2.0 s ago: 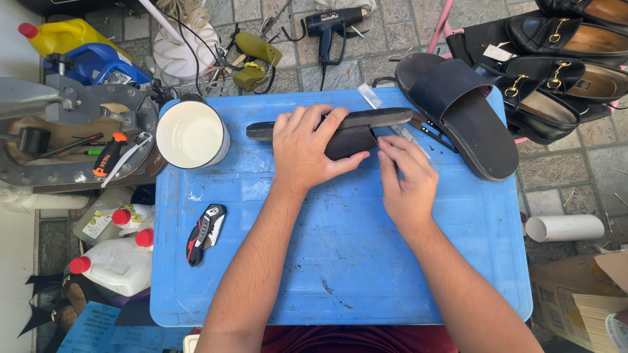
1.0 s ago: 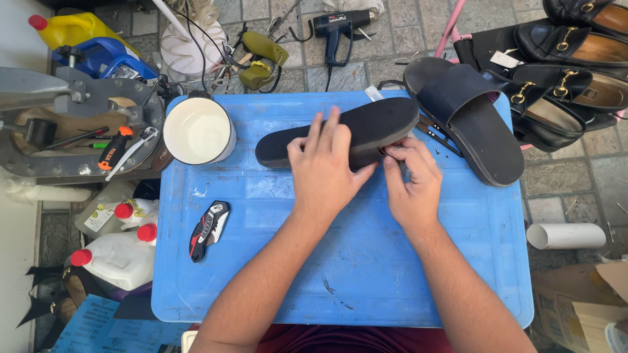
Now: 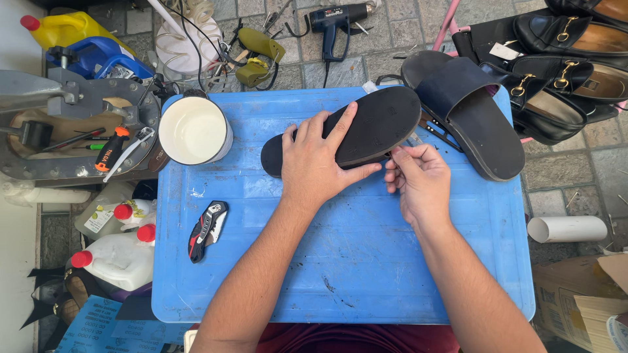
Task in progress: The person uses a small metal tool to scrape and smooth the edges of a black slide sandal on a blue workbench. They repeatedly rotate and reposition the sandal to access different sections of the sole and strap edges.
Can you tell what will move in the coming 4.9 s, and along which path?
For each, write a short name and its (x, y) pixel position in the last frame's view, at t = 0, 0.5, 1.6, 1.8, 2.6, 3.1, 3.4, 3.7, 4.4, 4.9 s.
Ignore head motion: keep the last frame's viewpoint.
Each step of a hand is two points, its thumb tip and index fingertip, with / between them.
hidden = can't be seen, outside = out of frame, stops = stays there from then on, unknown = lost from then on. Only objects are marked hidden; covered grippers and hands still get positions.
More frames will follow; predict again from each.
small reddish-brown sandpaper piece: (391, 153) (391, 156) (390, 154) (391, 153) (391, 154) (395, 149) (399, 152) (404, 133) (401, 136) (399, 138)
left hand: (378, 172)/(354, 103) (379, 172)/(353, 104) (380, 172)/(354, 105) (380, 170)/(355, 105) (383, 171)/(356, 104) (384, 170)/(358, 103) (364, 170)/(349, 103) (386, 153)/(349, 95) (383, 160)/(349, 99) (384, 159)/(350, 100)
right hand: (398, 149)/(401, 154) (397, 153)/(405, 160) (398, 149)/(408, 157) (397, 149)/(407, 156) (398, 151)/(409, 160) (402, 146)/(411, 151) (398, 163)/(414, 133) (406, 143)/(413, 137) (401, 143)/(402, 134) (400, 145)/(401, 136)

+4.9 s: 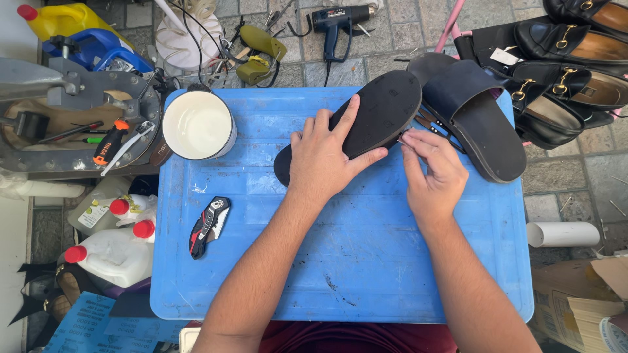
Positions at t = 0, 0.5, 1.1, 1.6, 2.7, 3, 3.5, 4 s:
left hand: (388, 158)/(356, 98) (386, 156)/(355, 96) (387, 156)/(355, 98) (388, 156)/(356, 98) (379, 154)/(353, 102) (381, 153)/(355, 101) (376, 145)/(352, 103) (357, 118)/(340, 126)

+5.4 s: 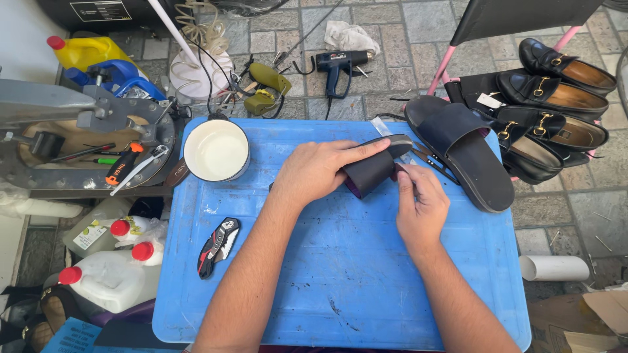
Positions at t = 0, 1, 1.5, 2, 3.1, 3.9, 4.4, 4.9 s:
black slide sandal: (349, 167) (349, 166) (350, 167) (349, 169) (346, 180) (287, 209) (287, 209) (341, 178)
small reddish-brown sandpaper piece: (398, 170) (396, 172) (400, 166) (397, 172) (431, 179) (416, 170) (419, 180) (417, 171)
left hand: (349, 171)/(391, 137) (375, 202)/(388, 139) (371, 202)/(386, 141) (376, 204)/(388, 143) (361, 168)/(365, 147) (354, 302)/(358, 261) (356, 269)/(339, 229) (363, 180)/(357, 177)
right hand: (401, 173)/(399, 168) (397, 174)/(395, 168) (402, 173)/(401, 168) (398, 172)/(398, 171) (442, 168)/(436, 170) (418, 163)/(419, 160) (418, 173)/(418, 169) (417, 172)/(407, 170)

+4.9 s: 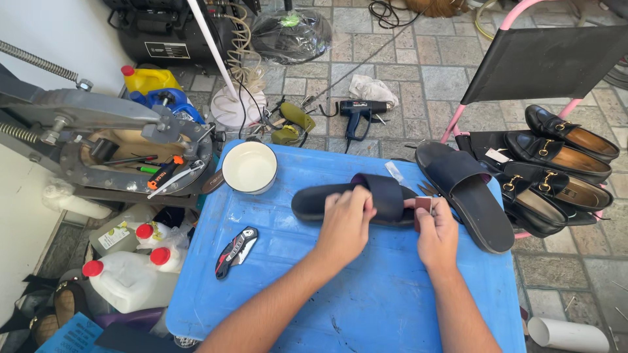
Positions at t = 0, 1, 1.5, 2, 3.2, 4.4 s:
black slide sandal: (356, 201) (371, 182) (373, 180) (376, 180) (375, 181) (370, 179)
small reddish-brown sandpaper piece: (422, 208) (400, 217) (396, 207) (393, 206) (400, 220) hidden
left hand: (373, 209)/(369, 205) (386, 176)/(394, 177) (383, 171)/(396, 177) (384, 169)/(396, 177) (386, 171)/(397, 178) (399, 223)/(412, 206)
right hand: (421, 209)/(413, 206) (401, 216)/(400, 212) (397, 208)/(402, 205) (393, 205)/(400, 204) (399, 218)/(407, 217) (395, 220)/(394, 205)

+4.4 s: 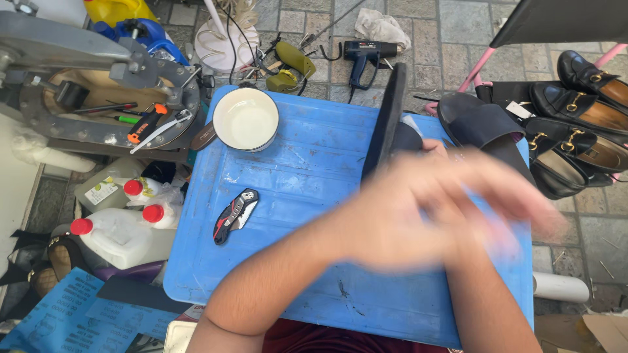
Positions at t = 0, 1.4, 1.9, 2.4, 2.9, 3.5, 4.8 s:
black slide sandal: (390, 129) (390, 140) (403, 132) stops
small reddish-brown sandpaper piece: hidden (418, 185) (435, 173) (426, 177) (419, 186) (422, 182) (418, 188)
left hand: (440, 187)/(458, 166) (376, 221)/(384, 149) (392, 188)/(416, 140) (393, 206)/(419, 143) (392, 201)/(416, 144) stops
right hand: (412, 175)/(411, 159) (418, 177)/(420, 177) (435, 179)/(436, 174) (415, 174)/(426, 174) (405, 181)/(414, 180) (412, 176)/(420, 178) (406, 181)/(417, 185)

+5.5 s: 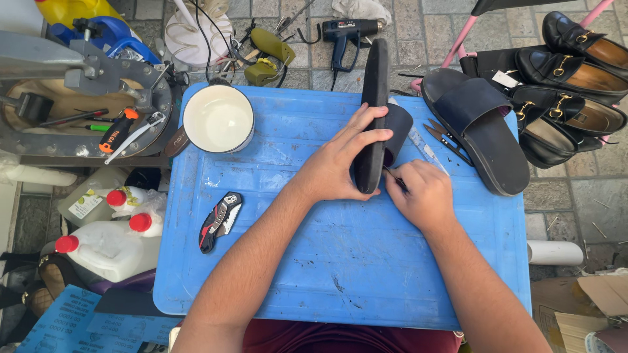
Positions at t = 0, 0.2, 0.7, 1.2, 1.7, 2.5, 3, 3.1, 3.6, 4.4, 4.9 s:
small reddish-brown sandpaper piece: (396, 178) (420, 168) (415, 169) (421, 166) (419, 175) (418, 177) (417, 175) (421, 170) (416, 175) (411, 169) (408, 164)
left hand: (378, 194)/(390, 133) (377, 196)/(388, 133) (375, 196)/(402, 135) (380, 194)/(405, 144) (376, 196)/(406, 147) (378, 194)/(408, 146) (378, 193)/(407, 145) (376, 195)/(405, 146) (379, 193)/(405, 142) (383, 189)/(389, 126) (383, 195)/(400, 131)
right hand: (389, 175)/(399, 179) (411, 163)/(421, 166) (400, 166)/(414, 161) (405, 163)/(414, 162) (400, 172)/(410, 172) (399, 174)/(408, 174) (402, 169)/(411, 171) (406, 164)/(417, 166) (403, 167)/(410, 168) (404, 175)/(407, 164) (407, 158)/(415, 155)

